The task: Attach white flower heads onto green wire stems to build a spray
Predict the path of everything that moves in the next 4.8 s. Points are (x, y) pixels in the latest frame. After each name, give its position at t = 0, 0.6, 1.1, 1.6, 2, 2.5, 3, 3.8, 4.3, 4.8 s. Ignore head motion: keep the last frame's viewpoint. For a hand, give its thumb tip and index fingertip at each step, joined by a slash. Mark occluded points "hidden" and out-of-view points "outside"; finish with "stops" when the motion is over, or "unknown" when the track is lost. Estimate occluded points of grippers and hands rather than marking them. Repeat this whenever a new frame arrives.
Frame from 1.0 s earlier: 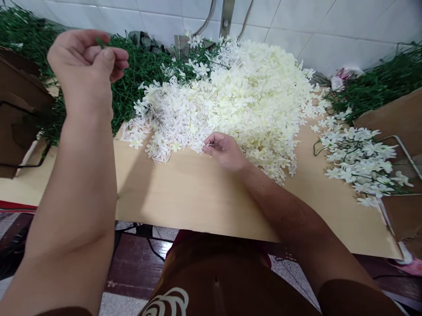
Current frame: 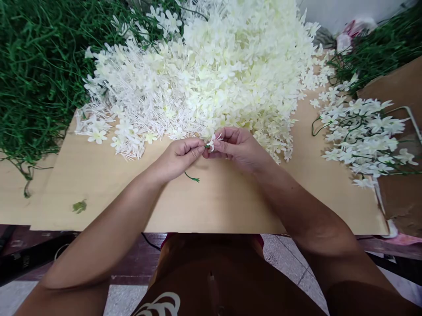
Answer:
white flower head: (212, 143) (209, 146) (208, 146) (206, 146) (206, 149) (209, 147) (209, 151) (210, 143) stops
left hand: (209, 150)/(205, 158) (214, 150)/(204, 160) (214, 146)/(199, 160) (212, 145)/(195, 159) (204, 147)/(197, 158) (207, 150)/(201, 162) (208, 151)/(200, 163) (210, 143)/(203, 156) (202, 145)/(199, 156) (204, 147)/(199, 157)
right hand: (212, 144)/(215, 144) (200, 154)/(214, 149) (201, 156)/(209, 149) (198, 151)/(210, 147) (204, 151)/(208, 149) (203, 153)/(214, 149) (203, 157)/(214, 152) (206, 146)/(214, 144) (205, 147)/(213, 143) (210, 150)/(215, 152)

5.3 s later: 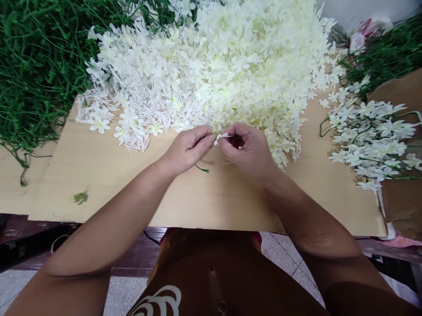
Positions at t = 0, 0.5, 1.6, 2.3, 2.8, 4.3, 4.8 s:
green wire stem: (200, 168) (200, 166) (201, 162) (203, 163) (204, 166) (203, 163) (196, 158)
left hand: (219, 137)/(205, 148) (218, 136)/(207, 146) (213, 133)/(211, 135) (217, 131)/(213, 136) (214, 138)/(213, 141) (215, 141)/(211, 139) (212, 136)/(207, 135)
right hand: (220, 141)/(225, 145) (220, 137)/(218, 139) (217, 125)/(220, 141) (211, 132)/(220, 139) (213, 137)/(221, 142) (215, 146)/(217, 144) (218, 148)/(218, 138)

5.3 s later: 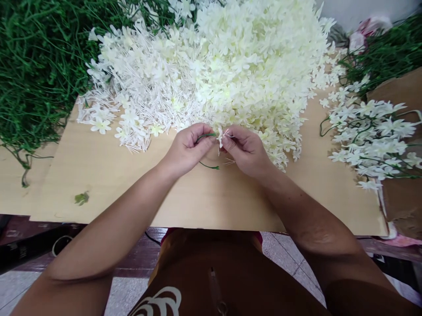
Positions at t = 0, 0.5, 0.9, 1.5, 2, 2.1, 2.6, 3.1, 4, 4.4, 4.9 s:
green wire stem: (203, 163) (209, 162) (209, 162) (204, 163) (205, 167) (205, 167) (205, 171) (209, 154) (207, 174) (205, 169) (208, 166)
white flower head: (221, 136) (225, 135) (223, 134) (221, 141) (220, 143) (220, 144) (218, 143) (234, 131) (222, 184) (221, 177) (222, 175)
left hand: (218, 139)/(214, 141) (230, 131)/(207, 148) (230, 129)/(208, 147) (227, 136)/(207, 152) (230, 137)/(208, 153) (230, 138)/(208, 154) (229, 137)/(213, 156) (218, 141)/(217, 122) (217, 155)/(211, 157) (213, 137)/(216, 129) (211, 116)/(211, 117)
right hand: (221, 138)/(224, 148) (223, 134)/(223, 145) (221, 136)/(221, 142) (216, 146)/(221, 150) (214, 152)/(221, 156) (213, 153)/(223, 157) (211, 150)/(219, 156) (233, 124)/(236, 139) (225, 146)/(218, 153) (237, 136)/(241, 138) (240, 140)/(247, 139)

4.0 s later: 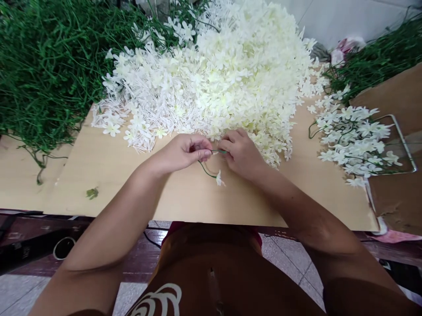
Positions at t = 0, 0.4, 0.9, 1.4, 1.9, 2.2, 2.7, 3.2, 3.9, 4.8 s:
white flower head: hidden hidden (211, 125) (216, 131) (222, 130) (222, 130) (224, 133) (224, 132) (223, 135) (226, 136)
left hand: (215, 154)/(210, 156) (212, 139)/(214, 132) (209, 121)/(210, 121) (217, 126)/(214, 123) (219, 133)/(219, 126) (219, 134)/(223, 127) (218, 135)/(224, 129) (218, 130)/(219, 127) (234, 135)/(221, 139) (232, 134)/(219, 144)
right hand: (223, 147)/(217, 154) (232, 137)/(236, 139) (235, 141)/(241, 139) (228, 133)/(228, 132) (226, 131)/(227, 133) (225, 132)/(227, 133) (224, 131)/(230, 134) (227, 129)/(231, 131) (224, 134)/(228, 138) (228, 133)/(230, 134)

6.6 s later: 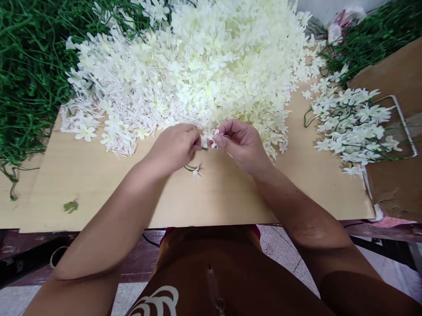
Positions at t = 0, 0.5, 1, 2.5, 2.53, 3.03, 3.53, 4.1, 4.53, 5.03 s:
green wire stem: (188, 166) (190, 159) (191, 160) (191, 166) (191, 167) (193, 162) (197, 163) (191, 164) (192, 160) hidden
white flower head: (196, 172) (206, 167) (209, 168) (205, 174) (205, 174) (210, 170) (214, 172) (207, 176) (207, 175) hidden
left hand: (194, 145)/(196, 150) (204, 136)/(204, 138) (213, 135)/(204, 140) (206, 141)/(200, 143) (207, 140)/(200, 143) (218, 133)/(204, 147) (218, 134)/(205, 151) (219, 137)/(200, 153) (207, 122)/(207, 140) (216, 126)/(210, 140)
right hand: (212, 140)/(219, 137) (218, 134)/(221, 133) (218, 134)/(223, 134) (199, 145)/(213, 143) (200, 144)/(213, 143) (211, 139)/(218, 138) (214, 140)/(217, 138) (202, 150)/(215, 144) (211, 140)/(227, 135) unknown

